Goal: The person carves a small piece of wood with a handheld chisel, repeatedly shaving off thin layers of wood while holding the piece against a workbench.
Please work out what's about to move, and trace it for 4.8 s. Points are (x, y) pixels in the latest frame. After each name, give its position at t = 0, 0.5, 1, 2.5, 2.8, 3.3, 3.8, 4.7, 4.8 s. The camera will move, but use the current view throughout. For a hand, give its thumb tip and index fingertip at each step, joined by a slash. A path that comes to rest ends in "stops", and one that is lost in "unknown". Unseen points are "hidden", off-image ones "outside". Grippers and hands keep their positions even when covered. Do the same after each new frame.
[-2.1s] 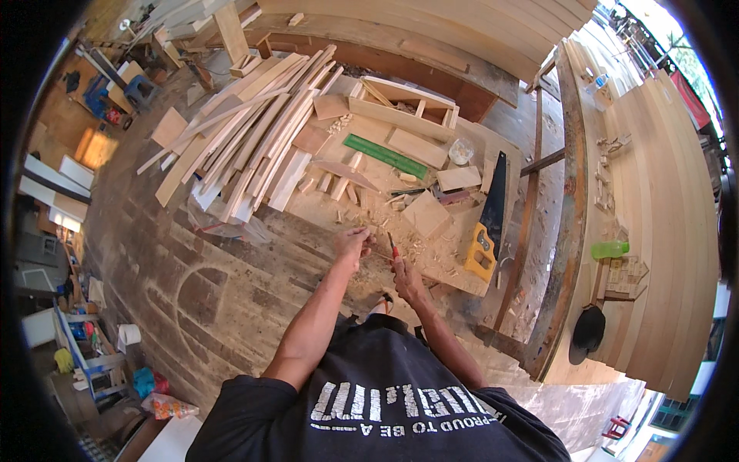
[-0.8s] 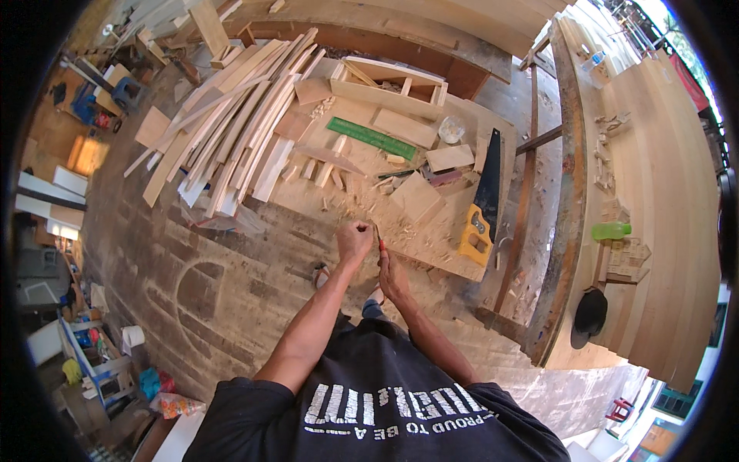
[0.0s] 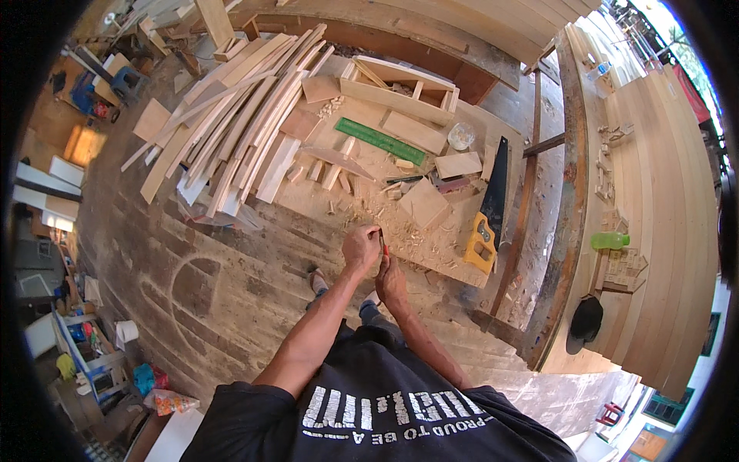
red-handled chisel: (385, 246) (392, 253) (392, 252) (400, 247) (395, 252) stops

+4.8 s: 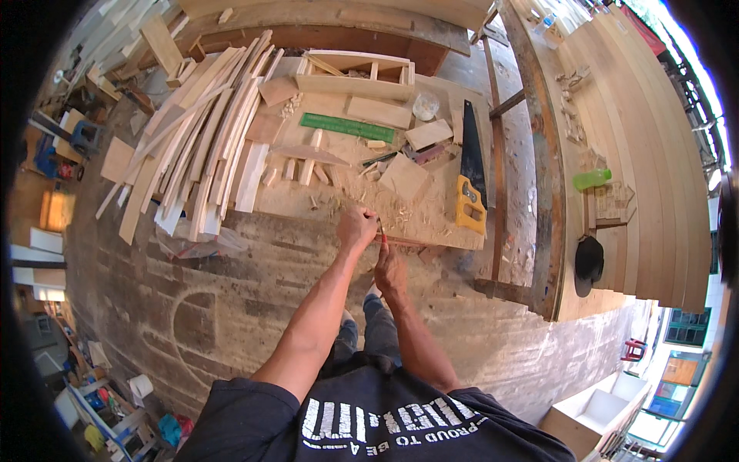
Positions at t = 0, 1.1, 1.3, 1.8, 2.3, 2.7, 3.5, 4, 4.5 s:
red-handled chisel: (383, 234) (382, 223) (383, 226) (383, 231) (404, 241) (409, 247) (399, 225) (394, 226) (385, 220)
right hand: (384, 244)/(381, 250) (380, 232)/(386, 236) (385, 235)/(390, 243) (383, 240)/(385, 250) (406, 250)/(402, 256) (412, 257)/(408, 269) (404, 231)/(410, 239) (398, 228)/(402, 238) (389, 228)/(396, 240)

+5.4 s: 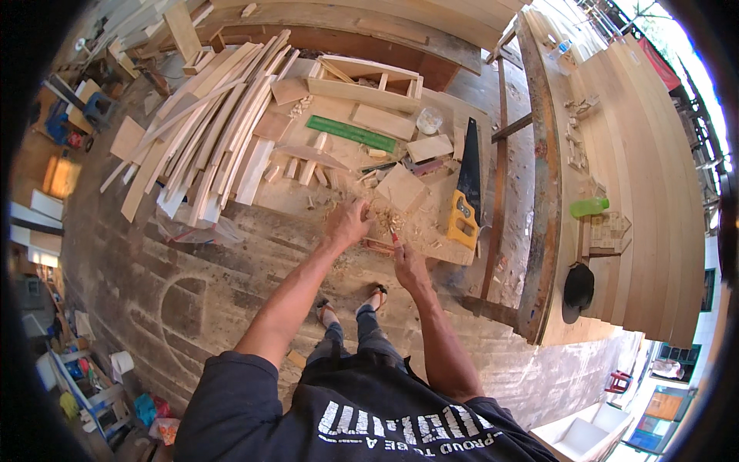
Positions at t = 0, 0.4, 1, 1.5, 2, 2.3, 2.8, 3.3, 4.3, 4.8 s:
red-handled chisel: (395, 238) (393, 234) (385, 228) (383, 229) (379, 226) (380, 228) (392, 246) (381, 230) (381, 230) (396, 234)
right hand: (397, 241)/(400, 255) (396, 240)/(399, 252) (389, 231)/(396, 240) (387, 231)/(396, 241) (382, 229)/(393, 242) (385, 233)/(395, 246) (397, 248)/(406, 257) (385, 234)/(394, 243) (386, 238)/(395, 248) (400, 240)/(406, 249)

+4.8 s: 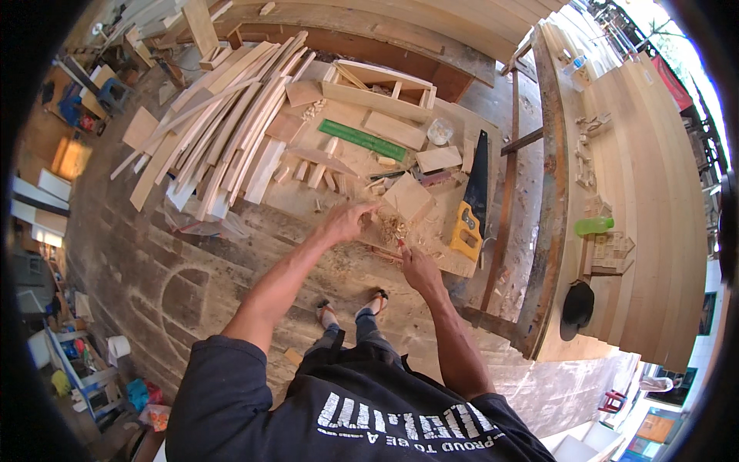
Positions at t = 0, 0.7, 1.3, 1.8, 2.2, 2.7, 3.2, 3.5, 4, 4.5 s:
red-handled chisel: (401, 243) (409, 251) (409, 253) (396, 245) (381, 235) (380, 235) (380, 238) (393, 247) stops
left hand: (365, 222)/(374, 207) (363, 222)/(366, 216) (367, 230)/(364, 222) (368, 232)/(368, 222) (367, 232)/(368, 225) (368, 232)/(369, 228) (362, 231)/(361, 230) (362, 230)/(362, 227) stops
right hand: (403, 249)/(409, 257) (413, 258)/(418, 269) (413, 261)/(417, 271) (401, 250)/(408, 259) (384, 239)/(395, 249) (384, 238)/(395, 247) (385, 243)/(396, 254) (395, 251)/(406, 260) (400, 250)/(406, 258) (397, 245)/(407, 254)

